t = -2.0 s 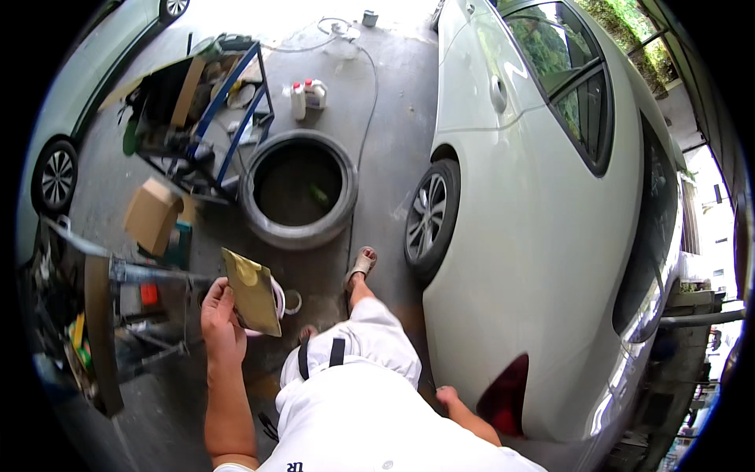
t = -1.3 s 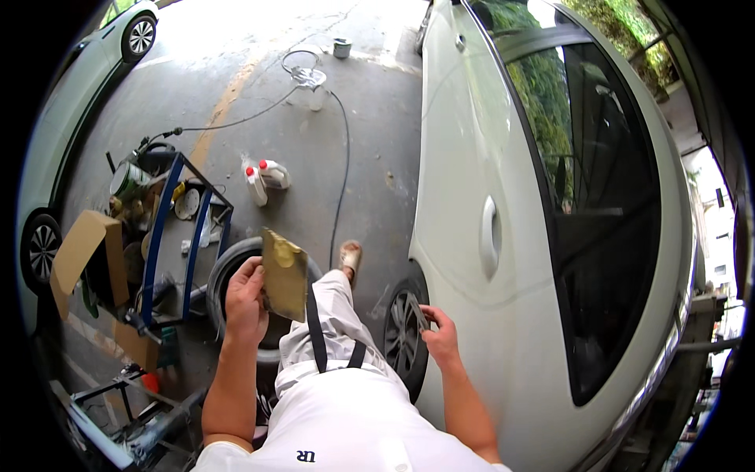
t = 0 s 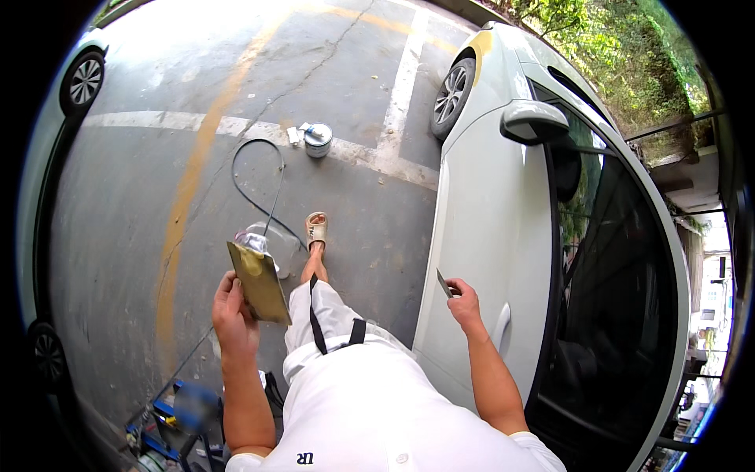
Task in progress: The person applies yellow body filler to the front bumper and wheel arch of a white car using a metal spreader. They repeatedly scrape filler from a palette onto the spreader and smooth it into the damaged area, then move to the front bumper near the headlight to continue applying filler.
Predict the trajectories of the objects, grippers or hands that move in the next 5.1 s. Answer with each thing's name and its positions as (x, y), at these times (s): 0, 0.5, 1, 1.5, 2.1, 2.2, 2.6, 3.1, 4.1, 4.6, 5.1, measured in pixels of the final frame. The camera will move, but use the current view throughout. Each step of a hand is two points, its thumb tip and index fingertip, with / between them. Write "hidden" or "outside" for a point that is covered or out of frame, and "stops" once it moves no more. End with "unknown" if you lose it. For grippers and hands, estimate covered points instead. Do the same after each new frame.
metal palette with yellow filler: (260, 283) (366, 22) outside (498, 6) (487, 46) (461, 67) (418, 126) (415, 140) (422, 146) stops
gray metal spreader: (445, 284) (442, 254) (475, 49) (499, 12) (469, 62) (452, 81) (415, 156) (427, 166) (439, 164) stops
left hand: (240, 277)/(246, 268) (351, 16)/(355, 14) outside (494, 2)/(501, 5) (491, 42)/(494, 48) (468, 64)/(468, 68) (424, 125)/(422, 128) (420, 140)/(419, 141) (427, 147)/(424, 148) stops
right hand: (453, 302)/(447, 285) (446, 251)/(442, 253) (472, 55)/(479, 47) (486, 11)/(497, 7) (461, 56)/(474, 70) (447, 75)/(456, 91) (411, 150)/(416, 163) (418, 164)/(427, 163) (432, 161)/(438, 162) stops

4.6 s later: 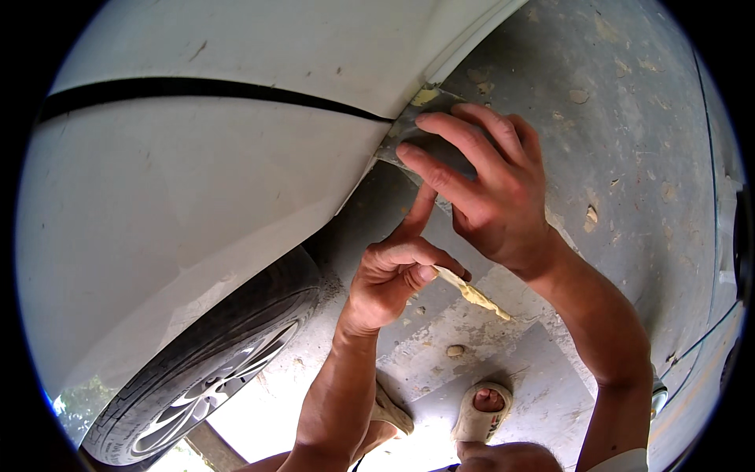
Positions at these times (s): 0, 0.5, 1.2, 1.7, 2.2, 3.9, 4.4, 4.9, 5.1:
metal palette with yellow filler: (471, 293) (475, 292) (473, 275) (451, 306) (429, 330) (431, 283) (451, 337) (205, 459) (179, 447)
gray metal spreader: (425, 136) (433, 140) (431, 133) (432, 130) (433, 117) (523, 249) (521, 295) (498, 290) (406, 233)
left hand: (440, 270)/(454, 274) (448, 271)/(460, 275) (445, 255)/(456, 257) (420, 280)/(433, 286) (407, 313)/(418, 313) (396, 293)/(402, 268) (435, 319)/(443, 274) unknown
right hand: (449, 179)/(421, 154) (464, 179)/(434, 159) (451, 167)/(424, 152) (447, 159)/(438, 148) (439, 140)/(436, 135) (529, 274)/(518, 240) (519, 312)/(512, 306) (506, 296)/(484, 266) (410, 240)/(409, 217)

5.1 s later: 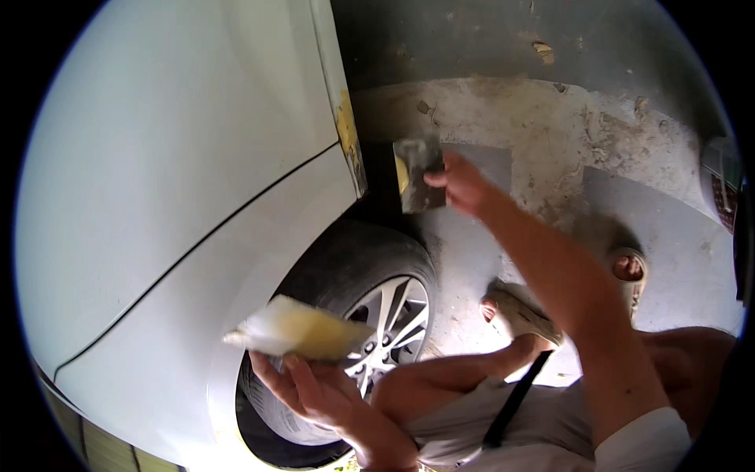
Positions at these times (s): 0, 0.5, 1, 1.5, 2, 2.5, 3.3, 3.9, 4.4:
metal palette with yellow filler: (300, 332) (313, 358) (317, 356) (316, 355) (315, 352) (318, 348) (319, 347) (343, 318) (412, 235)
gray metal spreader: (419, 175) (383, 170) (377, 169) (367, 172) (353, 189) (394, 158) (351, 150) (455, 112) (467, 117)
left hand: (287, 367)/(250, 347) (309, 375)/(267, 363) (310, 372)/(271, 358) (306, 372)/(272, 359) (307, 367)/(272, 355) (311, 363)/(274, 351) (312, 362)/(276, 350) (336, 334)/(306, 308) (380, 249)/(374, 224)
right hand: (423, 177)/(415, 165) (388, 175)/(387, 170) (382, 176)/(381, 174) (373, 188)/(370, 172) (361, 212)/(357, 183) (402, 168)/(395, 158) (360, 167)/(357, 144) (453, 137)/(449, 123) (478, 152)/(467, 122)

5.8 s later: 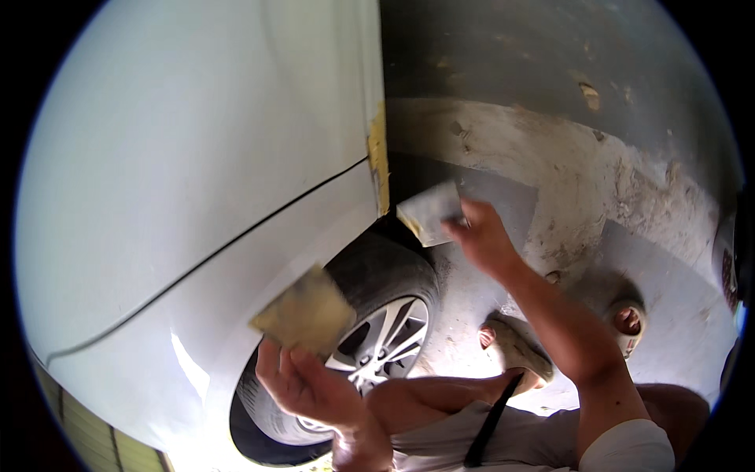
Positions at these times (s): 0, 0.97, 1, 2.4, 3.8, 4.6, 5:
metal palette with yellow filler: (304, 314) (323, 325) (324, 324) (323, 324) (382, 321) (348, 355) (356, 350)
gray metal spreader: (431, 214) (401, 146) (399, 147) (371, 195) (450, 308) (405, 131) (412, 211)
left hand: (298, 347)/(278, 331) (308, 348)/(281, 332) (308, 348)/(280, 331) (306, 346)/(277, 327) (384, 319)/(382, 303) (336, 349)/(329, 326) (345, 340)/(340, 320)
right hand: (441, 231)/(430, 218) (403, 162)/(402, 150) (401, 164)/(400, 149) (377, 222)/(380, 189) (457, 318)/(429, 255) (418, 156)/(414, 137) (434, 227)/(428, 212)

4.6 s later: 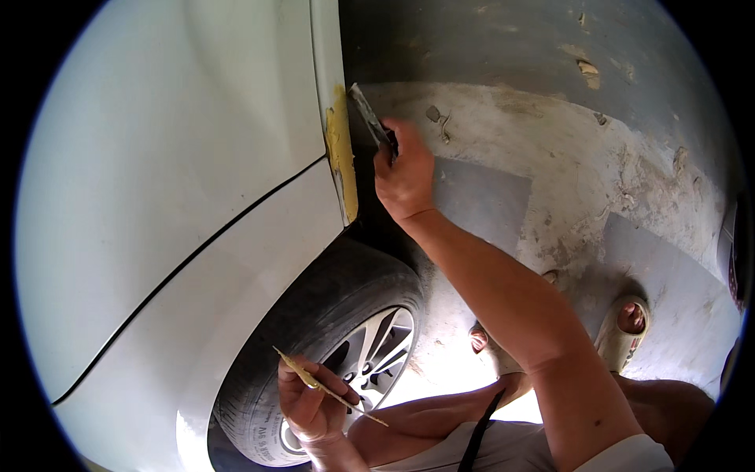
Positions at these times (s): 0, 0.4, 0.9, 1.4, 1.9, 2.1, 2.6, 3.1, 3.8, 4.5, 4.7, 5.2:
metal palette with yellow filler: (326, 388) (333, 382) (339, 351) (324, 369) (343, 362) (376, 351) (423, 297) (472, 308) (473, 309) (474, 309) (475, 307) (476, 233)
gray metal spreader: (373, 123) (388, 213) (412, 248) (379, 219) (416, 173) (430, 224) (485, 190) (412, 113) (402, 104) (391, 96) (391, 80) (502, 144)
left hand: (312, 382)/(301, 357) (320, 373)/(313, 350) (319, 353)/(301, 331) (307, 369)/(285, 345) (325, 362)/(308, 341) (354, 355)/(347, 338) (400, 294)/(394, 284) (452, 304)/(449, 295) (455, 303)/(451, 293) (455, 304)/(452, 292) (455, 303)/(452, 291) (453, 240)/(449, 228)
right hand: (390, 151)/(384, 129) (415, 230)/(407, 213) (440, 244)/(432, 243) (409, 209)/(405, 208) (443, 183)/(439, 175) (451, 224)/(440, 196) (485, 178)/(460, 161) (399, 83)/(391, 75) unknown

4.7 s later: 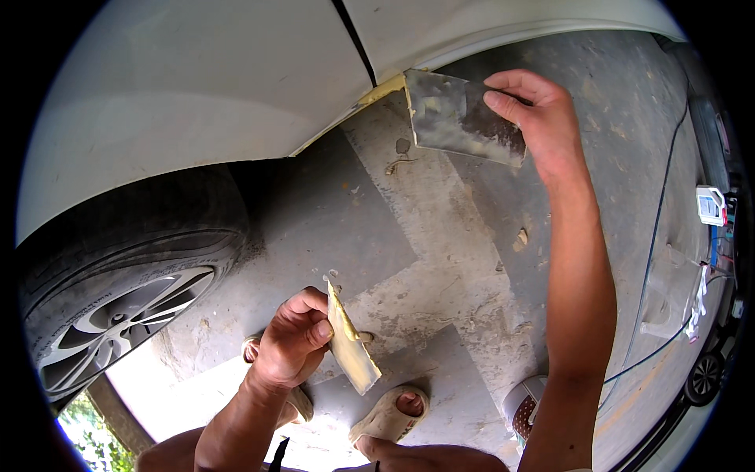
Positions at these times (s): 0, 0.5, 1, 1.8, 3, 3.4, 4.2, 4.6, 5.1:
metal palette with yellow filler: (350, 341) (393, 276) (398, 247) (368, 286) (330, 303) (368, 256) (350, 272) (344, 267) (354, 271)
gray metal spreader: (465, 117) (490, 243) (457, 207) (420, 298) (456, 97) (416, 267) (411, 97) (456, 81) (419, 279)
left hand: (328, 326)/(331, 311) (365, 264)/(372, 252) (358, 248)/(362, 236) (347, 263)/(350, 243) (319, 292)/(325, 266) (351, 245)/(354, 229) (336, 259)/(333, 244) (334, 254)/(332, 238) (344, 253)/(344, 234)
right hand: (488, 97)/(488, 85) (502, 196)/(499, 182) (495, 221)/(500, 208) (440, 263)/(421, 231) (487, 103)/(492, 97) (429, 242)/(411, 213) (441, 91)/(447, 83) (484, 88)/(491, 83) (429, 257)/(411, 225)

